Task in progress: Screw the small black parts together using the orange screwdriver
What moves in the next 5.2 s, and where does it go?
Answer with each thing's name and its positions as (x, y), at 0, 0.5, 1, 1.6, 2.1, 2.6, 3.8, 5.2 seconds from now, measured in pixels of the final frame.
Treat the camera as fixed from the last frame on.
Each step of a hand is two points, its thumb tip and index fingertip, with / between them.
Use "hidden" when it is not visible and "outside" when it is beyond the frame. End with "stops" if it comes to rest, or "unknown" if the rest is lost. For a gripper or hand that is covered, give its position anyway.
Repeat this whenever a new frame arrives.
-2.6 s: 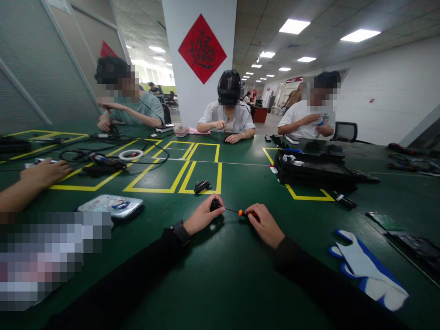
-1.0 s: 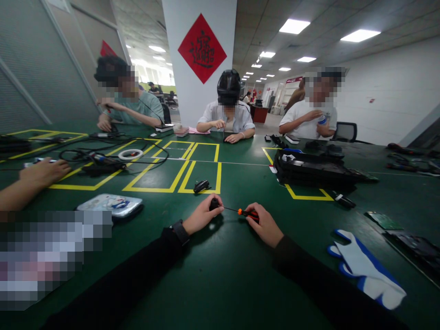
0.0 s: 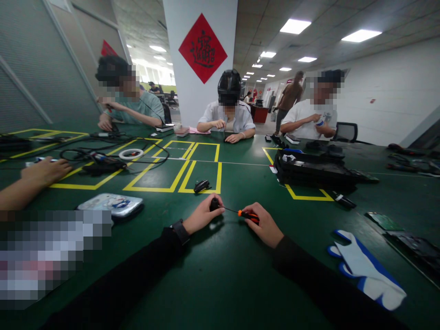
right hand: (247, 219)/(244, 213) (249, 216)/(245, 216) (247, 218)/(247, 213) (250, 217)/(247, 214) (250, 216)/(245, 212) (249, 218)/(245, 212) (248, 217)/(244, 210) (254, 205)/(250, 208)

